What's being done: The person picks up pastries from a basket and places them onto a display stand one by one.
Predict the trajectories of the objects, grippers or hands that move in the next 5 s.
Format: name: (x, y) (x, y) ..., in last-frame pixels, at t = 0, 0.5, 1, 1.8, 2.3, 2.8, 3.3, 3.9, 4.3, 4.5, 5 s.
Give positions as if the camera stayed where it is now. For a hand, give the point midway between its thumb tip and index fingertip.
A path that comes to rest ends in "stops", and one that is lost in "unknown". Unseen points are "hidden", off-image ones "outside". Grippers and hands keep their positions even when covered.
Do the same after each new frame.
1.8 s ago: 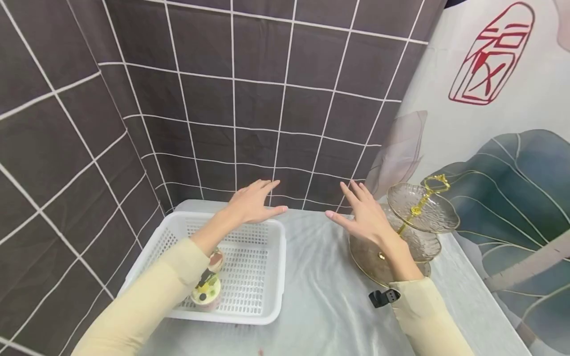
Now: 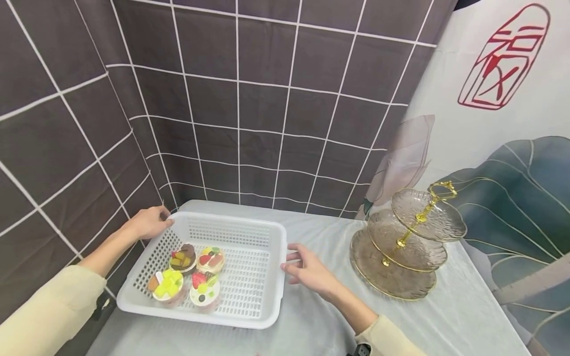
white plastic basket: (208, 269) (210, 268) (219, 262) (286, 248) (294, 253) stops
cream tart with red fruit: (211, 261) (211, 261) (219, 254) (279, 242) (286, 246) stops
chocolate cupcake with yellow fruit: (183, 259) (183, 259) (191, 252) (253, 240) (261, 244) stops
white-topped cake with strawberry and blueberry: (205, 292) (205, 292) (215, 284) (282, 269) (289, 273) stops
white-topped cake with yellow fruit: (167, 286) (167, 286) (177, 280) (246, 264) (254, 268) stops
left hand: (169, 219) (165, 224) (173, 218) (238, 213) (247, 216) (247, 218) (246, 223) stops
right hand: (285, 258) (281, 266) (293, 259) (353, 245) (360, 249) (357, 254) (329, 244) (293, 238) (293, 243) (294, 245) (293, 249)

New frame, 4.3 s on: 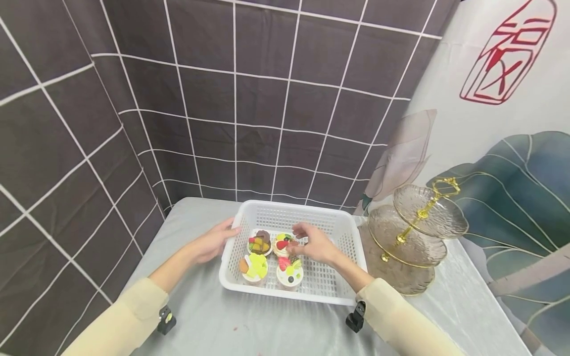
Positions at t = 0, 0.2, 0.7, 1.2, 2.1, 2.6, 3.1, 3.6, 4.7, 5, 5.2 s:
cream tart with red fruit: (284, 244) (284, 244) (285, 245) (286, 243) (293, 240) (316, 230) (372, 206) (417, 196) (411, 203) stops
right hand: (293, 242) (293, 244) (293, 248) (292, 244) (299, 243) (324, 231) (383, 210) (432, 198) (434, 208) (418, 200) (382, 199)

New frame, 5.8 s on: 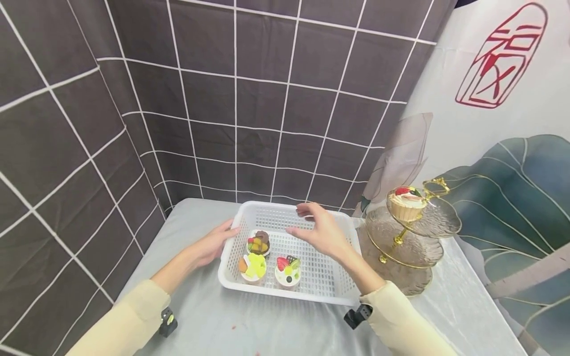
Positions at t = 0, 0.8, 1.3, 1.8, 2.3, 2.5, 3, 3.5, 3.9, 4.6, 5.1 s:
chocolate cupcake with yellow fruit: (258, 243) (258, 243) (258, 243) (260, 245) (261, 245) (261, 246) (262, 245) (265, 243) (266, 241) (304, 232) (356, 234)
right hand: (297, 219) (268, 236) (267, 245) (265, 247) (265, 250) (266, 252) (266, 251) (268, 250) (268, 249) (306, 235) (361, 238)

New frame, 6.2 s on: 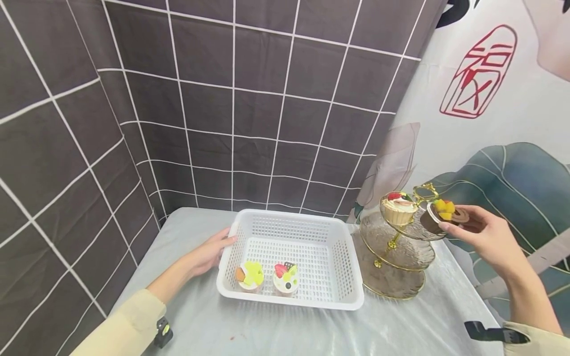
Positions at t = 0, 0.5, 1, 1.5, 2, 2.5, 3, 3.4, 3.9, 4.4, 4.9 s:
white-topped cake with strawberry and blueberry: (286, 279) (286, 279) (286, 279) (286, 279) (286, 279) (286, 279) (286, 278) (287, 278) (302, 266) (357, 236) (372, 231)
right hand: (455, 219) (442, 218) (455, 205) (384, 215) (326, 243) (299, 270) (291, 278) (290, 280) (307, 268) (364, 240) (381, 238)

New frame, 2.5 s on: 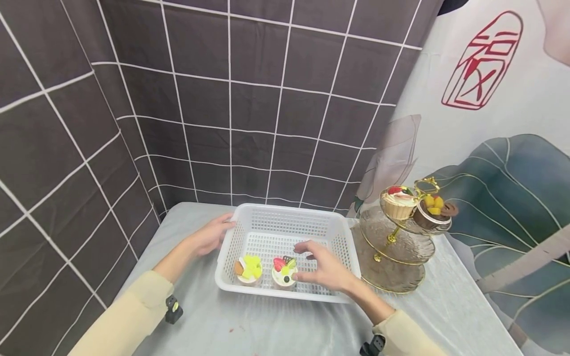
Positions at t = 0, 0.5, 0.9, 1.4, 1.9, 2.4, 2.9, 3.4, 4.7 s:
white-topped cake with strawberry and blueberry: (284, 272) (285, 273) (285, 273) (300, 261) (356, 231) (372, 226) (380, 224) stops
right hand: (297, 265) (290, 273) (289, 275) (305, 263) (363, 235) (380, 232) (387, 229) (385, 231) (308, 251)

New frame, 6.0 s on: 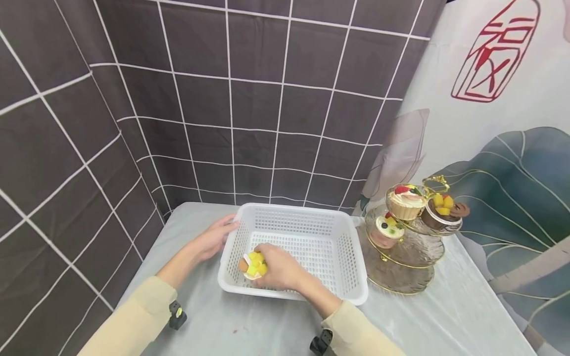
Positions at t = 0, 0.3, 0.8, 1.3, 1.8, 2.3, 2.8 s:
white-topped cake with yellow fruit: (254, 266) (274, 256) (340, 241) (387, 250) (419, 256) (426, 247) (424, 243)
right hand: (256, 269) (277, 259) (344, 243) (393, 251) (427, 255) (436, 245) (434, 242)

